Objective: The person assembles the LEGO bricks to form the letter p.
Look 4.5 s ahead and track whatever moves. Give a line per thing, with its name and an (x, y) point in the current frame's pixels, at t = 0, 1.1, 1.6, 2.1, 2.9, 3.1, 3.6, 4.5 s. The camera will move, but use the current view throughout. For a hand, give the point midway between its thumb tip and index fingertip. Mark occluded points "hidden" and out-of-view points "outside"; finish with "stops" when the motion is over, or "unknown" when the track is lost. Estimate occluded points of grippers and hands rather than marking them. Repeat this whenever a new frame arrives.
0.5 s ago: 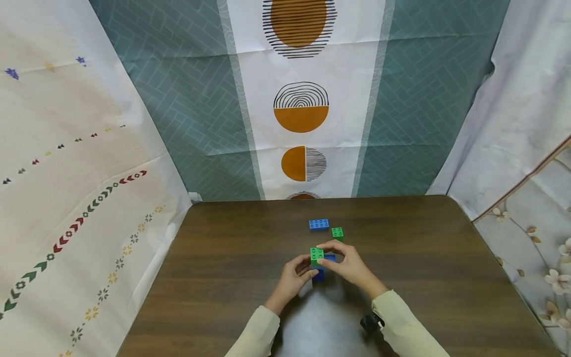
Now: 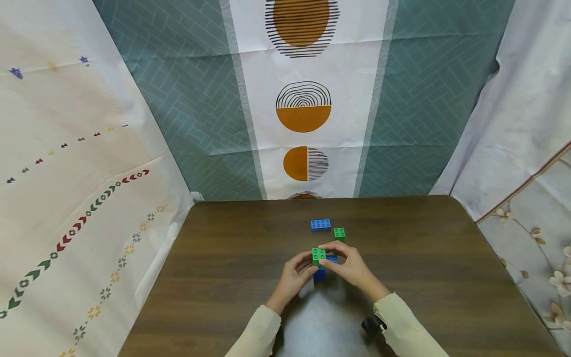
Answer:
green square LEGO brick: (339, 234) (339, 234) (339, 234) (339, 235) (338, 233) (339, 233) (341, 236) (341, 254)
right hand: (317, 255) (339, 227) (338, 231) (337, 236) (336, 233) (336, 232) (340, 235) (339, 252)

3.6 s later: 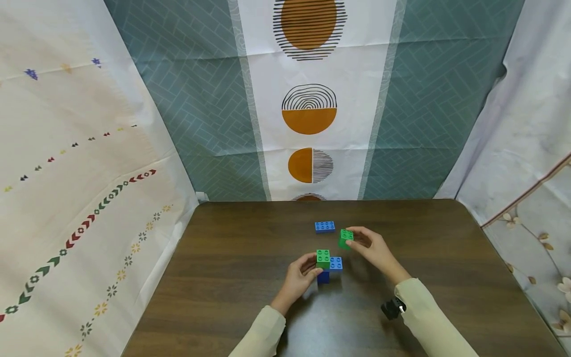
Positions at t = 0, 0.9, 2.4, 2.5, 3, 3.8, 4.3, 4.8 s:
green square LEGO brick: (346, 238) (346, 256) stops
right hand: (344, 237) (343, 254) (339, 259) (339, 259) (340, 245) (334, 221) (331, 220) (327, 222)

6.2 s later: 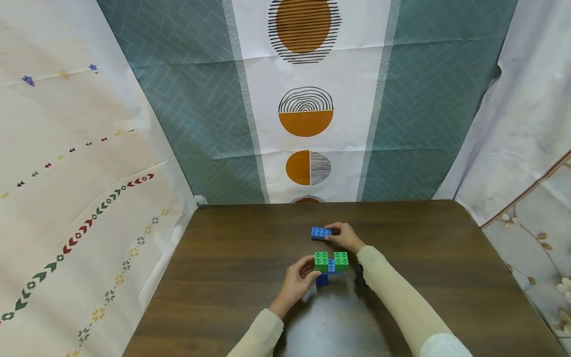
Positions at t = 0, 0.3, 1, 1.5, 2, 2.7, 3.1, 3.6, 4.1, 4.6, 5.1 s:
light blue rectangular LEGO brick: (321, 233) (323, 231) (322, 230) (323, 231) (327, 238) (329, 250) (327, 254) stops
right hand: (323, 233) (325, 231) (325, 230) (326, 233) (332, 239) (334, 250) (332, 255) (331, 256) stops

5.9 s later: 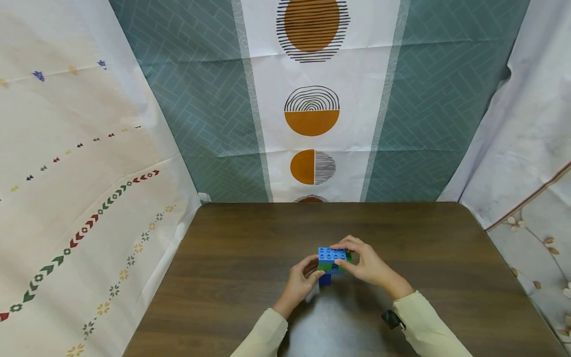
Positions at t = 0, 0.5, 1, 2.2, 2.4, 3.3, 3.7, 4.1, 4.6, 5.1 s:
green square LEGO brick: (325, 267) (324, 267) (325, 267) (323, 260) stops
light blue rectangular LEGO brick: (332, 256) (332, 255) (332, 256) (329, 247) (328, 243) (330, 239) (330, 240) (330, 242) stops
left hand: (321, 265) (321, 265) (322, 265) (316, 257) (315, 254) (317, 253) (317, 254) (318, 256) (318, 259) (319, 261)
right hand: (330, 256) (330, 257) (332, 256) (346, 253) (346, 249) (346, 247) (345, 251) (344, 254) stops

